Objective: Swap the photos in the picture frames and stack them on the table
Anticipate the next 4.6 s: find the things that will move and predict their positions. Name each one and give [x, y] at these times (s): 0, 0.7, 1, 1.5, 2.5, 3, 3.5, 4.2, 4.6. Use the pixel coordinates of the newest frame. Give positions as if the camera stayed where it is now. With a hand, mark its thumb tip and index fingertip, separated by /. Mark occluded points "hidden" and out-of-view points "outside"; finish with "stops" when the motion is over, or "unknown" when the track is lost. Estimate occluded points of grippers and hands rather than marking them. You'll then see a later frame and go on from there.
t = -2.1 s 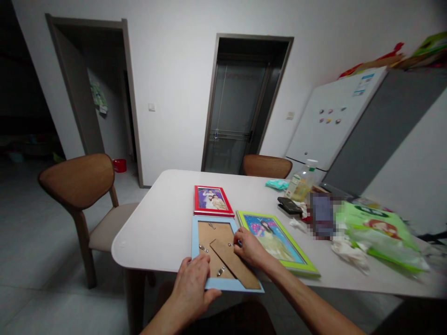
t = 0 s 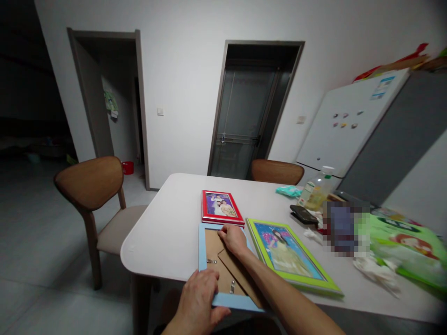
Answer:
light blue picture frame: [227, 262] [225, 263] [224, 262] [238, 243] [286, 248] stops
red picture frame: [221, 206] [221, 206] [221, 206] [221, 206] [221, 206] [221, 205] [218, 217] [227, 256] [221, 261]
purple wedding photo with cream back: [221, 206] [221, 206] [221, 206] [221, 206] [221, 206] [221, 204] [220, 217] hidden hidden
left hand: [224, 317]/[221, 277] [219, 318]/[220, 279] [230, 309]/[229, 285] [245, 283]/[247, 272] [267, 269]/[256, 245] [220, 235]/[214, 233] [214, 234]/[209, 224] [242, 298]/[253, 284] [231, 310]/[243, 291]
right hand: [218, 230]/[221, 237] [221, 231]/[224, 234] [224, 226]/[225, 231] [261, 244]/[253, 242] [303, 240]/[297, 231] [222, 223]/[219, 218] [220, 244]/[217, 227] [248, 262]/[237, 245] [246, 270]/[241, 260]

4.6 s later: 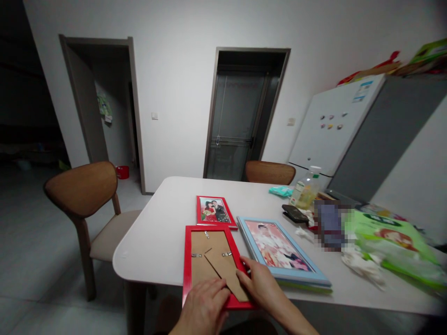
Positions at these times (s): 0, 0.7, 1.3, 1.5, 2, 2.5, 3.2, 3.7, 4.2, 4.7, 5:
red picture frame: [213, 263] [212, 265] [210, 264] [210, 264] [212, 265] [212, 265] [215, 276] [215, 265] [215, 256] [217, 263] [218, 265]
brown cardboard frame backing: [213, 262] [210, 262] [205, 258] [205, 258] [204, 263] [205, 259] [196, 248] [162, 256] [151, 253] stops
purple wedding photo with cream back: hidden hidden hidden hidden hidden hidden hidden [213, 262] [215, 250] [183, 245] [185, 258]
left hand: [223, 313]/[235, 293] [205, 313]/[209, 290] [200, 313]/[201, 292] [203, 314]/[206, 285] [206, 316]/[204, 289] [206, 313]/[205, 290] [186, 255]/[183, 244] [148, 258]/[148, 247] [221, 286]/[219, 254] [177, 252]/[175, 232] [168, 270]/[165, 251]
right hand: [239, 271]/[233, 261] [226, 252]/[223, 254] [207, 276]/[201, 279] [198, 259]/[194, 259] [207, 238]/[207, 237] [214, 264]/[213, 254] [206, 257]/[203, 247] [235, 262]/[231, 246] [232, 245]/[237, 228] [237, 253]/[233, 234] [235, 257]/[233, 248]

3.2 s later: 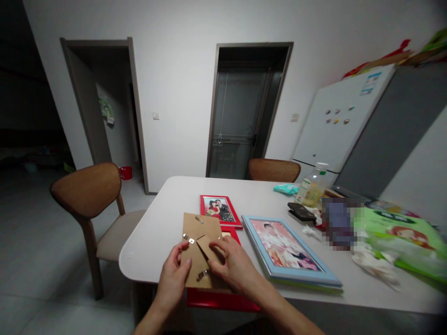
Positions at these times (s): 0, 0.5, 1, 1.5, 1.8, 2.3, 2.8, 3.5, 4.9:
red picture frame: [222, 276] [221, 265] [221, 256] [223, 263] stops
brown cardboard frame backing: [204, 250] [168, 257] [158, 256] stops
purple wedding photo with cream back: hidden [219, 262] [220, 250] [189, 245] [191, 259] [195, 260] [195, 236] [230, 262] [220, 261]
left hand: [192, 256]/[189, 244] [154, 259]/[153, 247] [229, 287]/[226, 254] [182, 253]/[181, 233] [174, 271]/[171, 251] [179, 281]/[180, 256] [189, 260]/[196, 239] [207, 286]/[208, 259] [220, 304]/[220, 284]
right hand: [212, 258]/[209, 247] [242, 262]/[237, 245] [239, 245]/[243, 228] [243, 253]/[239, 233] [242, 257]/[238, 247] [233, 254]/[229, 241] [205, 235]/[209, 216] [244, 249]/[234, 234] [229, 247]/[232, 234]

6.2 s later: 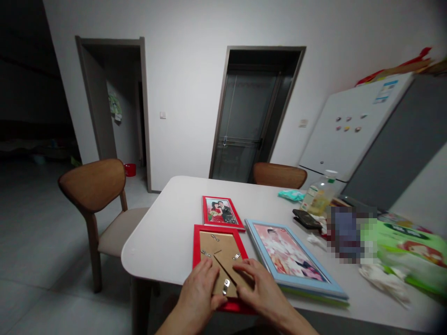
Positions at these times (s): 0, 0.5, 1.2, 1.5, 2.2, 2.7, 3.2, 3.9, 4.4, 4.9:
red picture frame: [223, 265] [222, 265] [226, 266] [226, 267] [226, 267] [225, 267] [226, 268] [225, 264] [253, 244] [292, 248]
brown cardboard frame backing: [222, 262] [226, 262] [227, 265] [226, 266] [227, 265] [225, 261] [221, 266] [231, 263] hidden hidden
purple wedding photo with cream back: hidden hidden hidden hidden hidden hidden hidden hidden [256, 238] [291, 246]
left hand: [220, 302]/[219, 269] [217, 294]/[219, 279] [225, 317]/[218, 277] [223, 318]/[217, 280] [223, 320]/[217, 292] [221, 319]/[218, 281] [222, 321]/[217, 289] [225, 312]/[233, 288] [261, 250]/[239, 229] [278, 274]/[271, 251]
right hand: [243, 287]/[232, 267] [237, 284]/[230, 270] [240, 260]/[238, 267] [240, 262]/[237, 264] [235, 299]/[225, 302] [207, 254]/[205, 261] [217, 234]/[216, 237] [246, 232]/[241, 231] [267, 251]/[259, 241] [310, 247]/[303, 238]

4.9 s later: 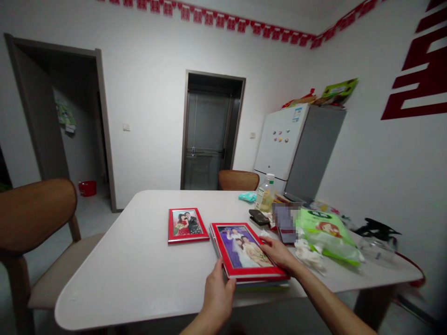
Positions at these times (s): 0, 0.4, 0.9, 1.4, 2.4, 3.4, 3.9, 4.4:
red picture frame: [186, 224] [186, 224] [184, 241] [183, 272] [170, 273] [175, 275] stops
photo of couple in red dress and dark suit: [186, 223] [186, 223] [184, 239] [182, 267] hidden hidden hidden hidden
left hand: [232, 280]/[227, 257] [197, 275]/[194, 254] [170, 281]/[171, 255] [195, 314]/[201, 290] [151, 314]/[144, 287] [159, 325]/[160, 303] [159, 326]/[161, 291] [159, 327]/[162, 299]
right hand: [258, 245]/[254, 238] [204, 249]/[198, 239] [187, 265]/[177, 256] [210, 270]/[205, 261] [185, 297]/[180, 280] [189, 267]/[184, 265] [192, 260]/[190, 265] [157, 263]/[159, 268]

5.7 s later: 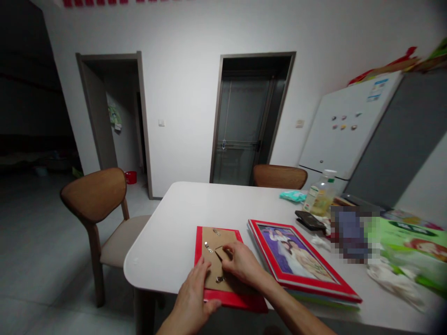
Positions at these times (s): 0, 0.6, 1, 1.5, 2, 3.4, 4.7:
red picture frame: [226, 267] [224, 264] [224, 264] [219, 253] [221, 263] stops
brown cardboard frame backing: [222, 259] [176, 259] [173, 260] [164, 251] [164, 251] [164, 251] [162, 247]
photo of couple in red dress and dark suit: hidden [222, 262] [222, 262] [216, 251] [187, 246] [193, 231] [221, 258]
left hand: [211, 303]/[211, 264] [165, 256]/[163, 246] [158, 259]/[157, 246] [207, 277]/[201, 248] [177, 252]/[174, 236] [187, 249]/[188, 234] [159, 274]/[169, 252]
right hand: [227, 260]/[222, 256] [237, 260]/[235, 248] [245, 259]/[242, 240] [237, 243]/[241, 226] [240, 256]/[239, 237] [207, 242]/[208, 235] [230, 248]/[232, 231]

